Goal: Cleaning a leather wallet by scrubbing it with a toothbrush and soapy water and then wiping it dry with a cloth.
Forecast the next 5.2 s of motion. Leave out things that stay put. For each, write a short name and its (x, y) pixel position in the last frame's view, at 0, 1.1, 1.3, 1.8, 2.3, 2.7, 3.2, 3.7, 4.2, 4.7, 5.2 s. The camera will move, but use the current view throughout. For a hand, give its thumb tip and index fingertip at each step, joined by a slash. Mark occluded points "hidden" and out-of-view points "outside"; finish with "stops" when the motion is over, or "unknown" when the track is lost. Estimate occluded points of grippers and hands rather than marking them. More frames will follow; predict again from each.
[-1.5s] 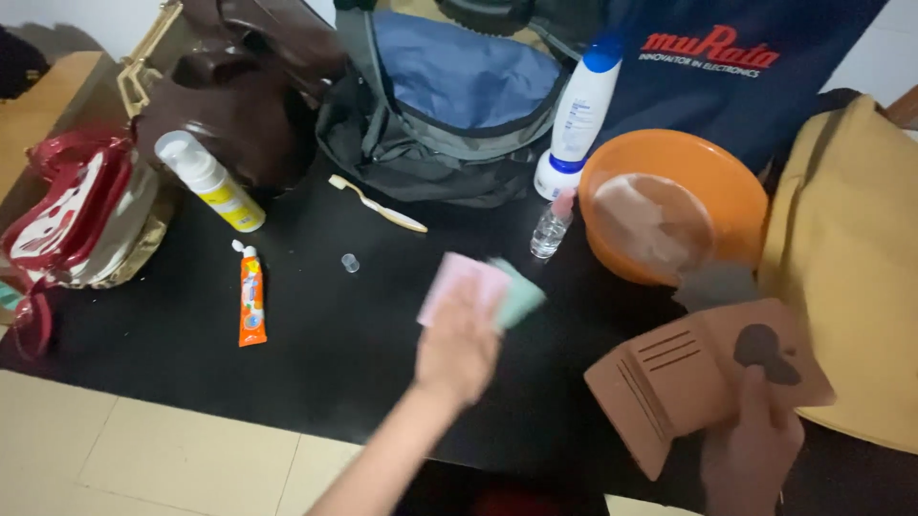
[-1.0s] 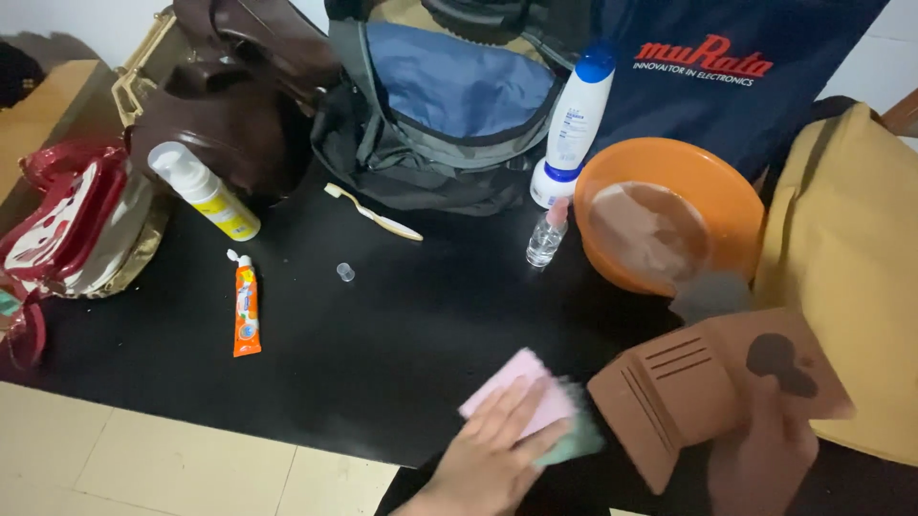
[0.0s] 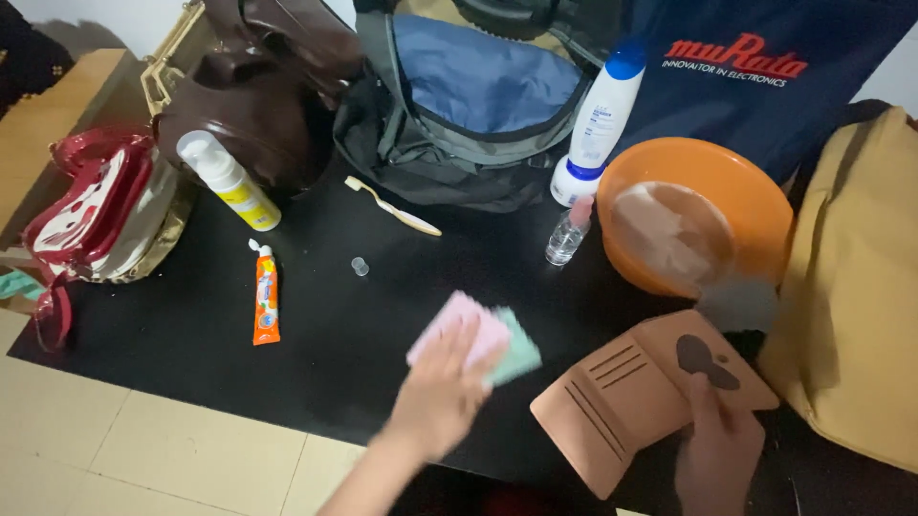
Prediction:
pink leather wallet: (645, 393) (474, 371) (455, 342) (451, 337) (446, 339) (447, 340) (448, 341) (448, 342) (446, 342) (449, 339) (455, 336)
pink cloth: (459, 334) (321, 238) stops
green cloth: (514, 348) (367, 226) stops
white wipe: hidden hidden hidden (671, 203) (665, 210) (706, 193) (690, 207) (704, 206) (718, 206) (733, 205) hidden
left hand: (488, 384)/(505, 341) (459, 303)/(464, 309) (421, 284)/(432, 295) (415, 283)/(426, 297) stops
right hand: (701, 377)/(706, 422) (578, 281)/(567, 276) (657, 207)/(662, 200) (674, 223)/(687, 216) (664, 229)/(675, 225) (702, 180)/(707, 184) (684, 172)/(684, 207) (687, 154)/(683, 198) (706, 117)/(690, 171) (725, 166)/(710, 179) (702, 151)/(702, 200)

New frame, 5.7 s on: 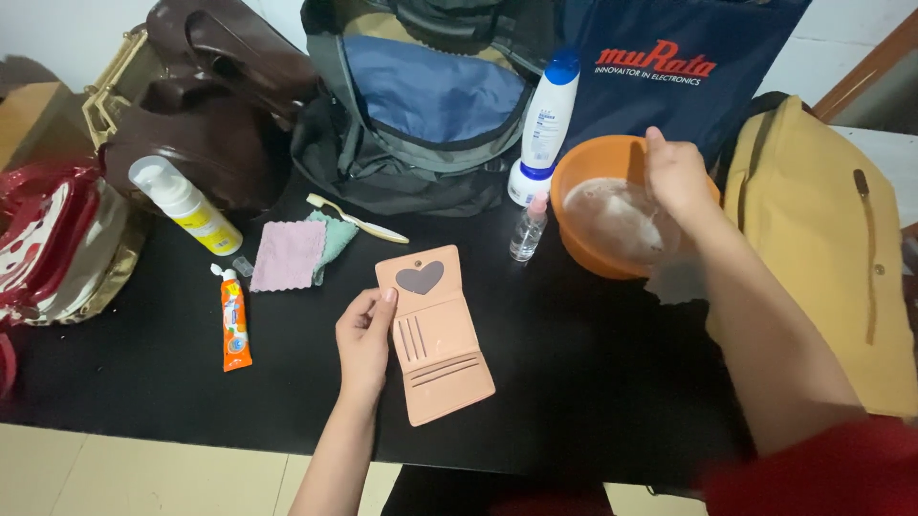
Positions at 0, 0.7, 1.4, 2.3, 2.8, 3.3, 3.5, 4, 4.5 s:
pink leather wallet: (435, 334) (436, 333) (456, 334) (456, 321) (456, 316) (465, 325) (462, 329) (458, 319) (459, 330)
white wipe: hidden (635, 168) (586, 246) (431, 367) (443, 311) (483, 286) (467, 300) (454, 339) (455, 315)
left hand: (391, 289)/(403, 297) (393, 289)/(406, 296) (407, 300)/(411, 304) (407, 308)/(409, 311) stops
right hand: (651, 128)/(640, 174) (621, 181)/(621, 186) (586, 245)/(596, 219) (438, 368)/(429, 369) (442, 323)/(431, 321) (489, 299)/(490, 290) (466, 313)/(457, 306) (462, 350)/(452, 352) (458, 333)/(446, 335)

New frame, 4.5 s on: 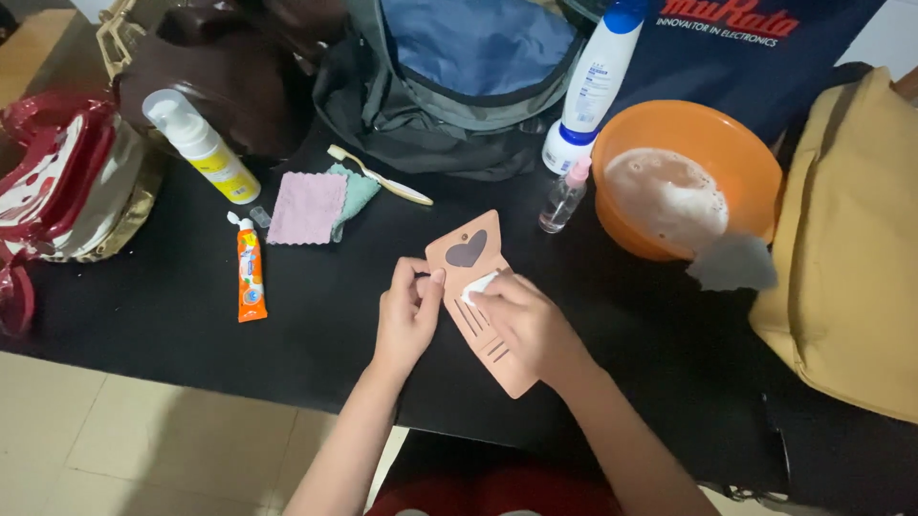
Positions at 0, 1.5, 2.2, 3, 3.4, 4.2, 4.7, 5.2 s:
pink leather wallet: (482, 304) (484, 298) (479, 291) (450, 265) (465, 264) (493, 279) (497, 284) (482, 268)
white wipe: (480, 288) (466, 363) (479, 376) (521, 364) (590, 332) (543, 303) (570, 307) (476, 305)
left hand: (432, 276)/(432, 279) (433, 285)/(429, 286) (432, 285)/(423, 279) (384, 268)/(380, 269) (396, 263)/(395, 260) (464, 329)/(480, 305) (477, 304)/(476, 263) (443, 300)/(476, 286)
right hand: (483, 307)/(469, 309) (468, 368)/(461, 371) (495, 399)/(469, 388) (532, 387)/(519, 371) (589, 335)/(594, 308) (546, 286)/(548, 268) (579, 302)/(582, 288) (477, 323)/(468, 312)

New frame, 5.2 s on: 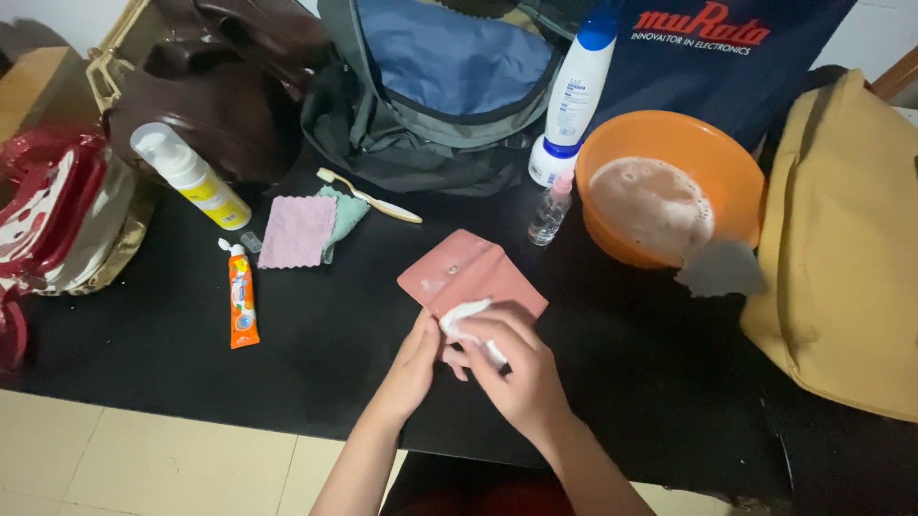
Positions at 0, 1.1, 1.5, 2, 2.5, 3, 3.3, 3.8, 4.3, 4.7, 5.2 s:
pink leather wallet: (472, 284) (464, 307) (464, 298) (457, 289) (460, 305) (469, 316) (479, 334) (461, 291) (503, 314) (492, 347) (487, 375)
white wipe: (466, 321) (492, 283) (468, 390) (481, 320) (515, 308) (471, 365) (590, 286) (488, 348) (508, 363) (533, 318) (491, 344)
left hand: (434, 318)/(467, 302) (392, 325)/(456, 298) (432, 341)/(448, 325) (430, 316)/(424, 311) (429, 320)/(438, 284) (435, 327)/(444, 288) (441, 337)/(444, 287) (475, 360)/(461, 366) (478, 373)/(499, 351) (469, 390)/(481, 404) (484, 403)/(493, 428)
right hand: (467, 340)/(458, 329) (494, 305)/(484, 289) (479, 415)/(474, 405) (484, 346)/(470, 334) (516, 331)/(499, 322) (477, 392)/(457, 384) (590, 306)/(585, 294) (503, 389)/(474, 370) (507, 392)/(494, 381) (547, 348)/(523, 330) (526, 374)/(484, 358)

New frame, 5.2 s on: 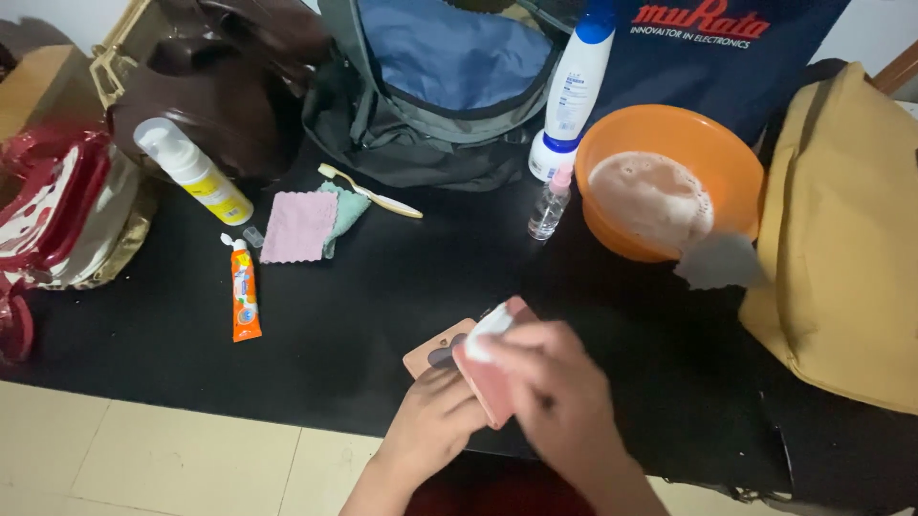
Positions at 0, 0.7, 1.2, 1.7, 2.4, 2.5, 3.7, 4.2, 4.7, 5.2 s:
pink leather wallet: (485, 365) (487, 386) (458, 364) (481, 350) (428, 346) (423, 343) (430, 315) (432, 330) stops
white wipe: (488, 333) (510, 323) (497, 363) (603, 312) (589, 329) (589, 326) (721, 259) (681, 321) (658, 319) (718, 242)
left hand: (481, 393)/(491, 417) (486, 406)/(489, 431) (471, 401)/(501, 394) (474, 393)/(490, 388) (347, 309)/(398, 299) (349, 300)/(399, 289) (367, 295)/(390, 285) (369, 299)/(395, 292) (372, 297)/(395, 299) (374, 297)/(393, 303)
right hand: (522, 362)/(480, 345) (528, 347)/(502, 332) (495, 411)/(478, 384) (627, 320)/(623, 292) (607, 333)/(626, 294) (608, 329)/(621, 290) (672, 268)/(708, 228) (574, 340)/(576, 309) (662, 350)/(668, 343) (721, 258)/(751, 232)

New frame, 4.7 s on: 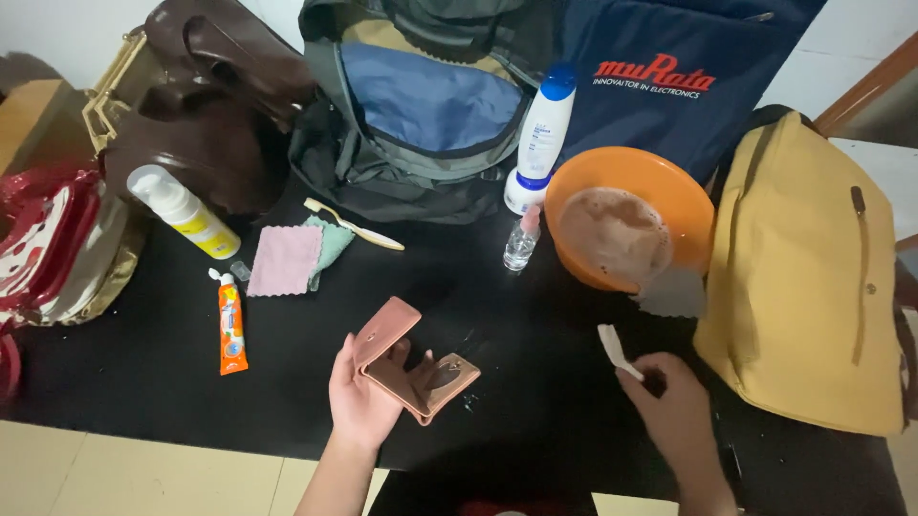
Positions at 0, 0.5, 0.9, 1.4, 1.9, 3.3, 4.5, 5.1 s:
pink leather wallet: (410, 367) (412, 365) (412, 363) (421, 339) (466, 350) (493, 364) (549, 393) (539, 390)
pink cloth: (284, 259) (284, 259) (284, 259) (284, 259) (284, 259) (274, 232) (491, 341) (483, 358)
white wipe: (618, 351) (665, 285) (654, 282) (663, 287) stops
left hand: (353, 336)/(374, 338) (354, 336)/(372, 342) (356, 335)/(372, 341) (362, 332)/(400, 307) (391, 348)/(411, 346) (236, 247)/(252, 261) (496, 376)/(510, 335) (469, 384)/(503, 350)
right hand: (623, 379)/(629, 372) (669, 299)/(694, 274) (666, 308)/(654, 274) (550, 364)/(561, 322) (519, 365)/(517, 352) (530, 375)/(528, 356) (523, 424)/(530, 360) (525, 428)/(517, 374)

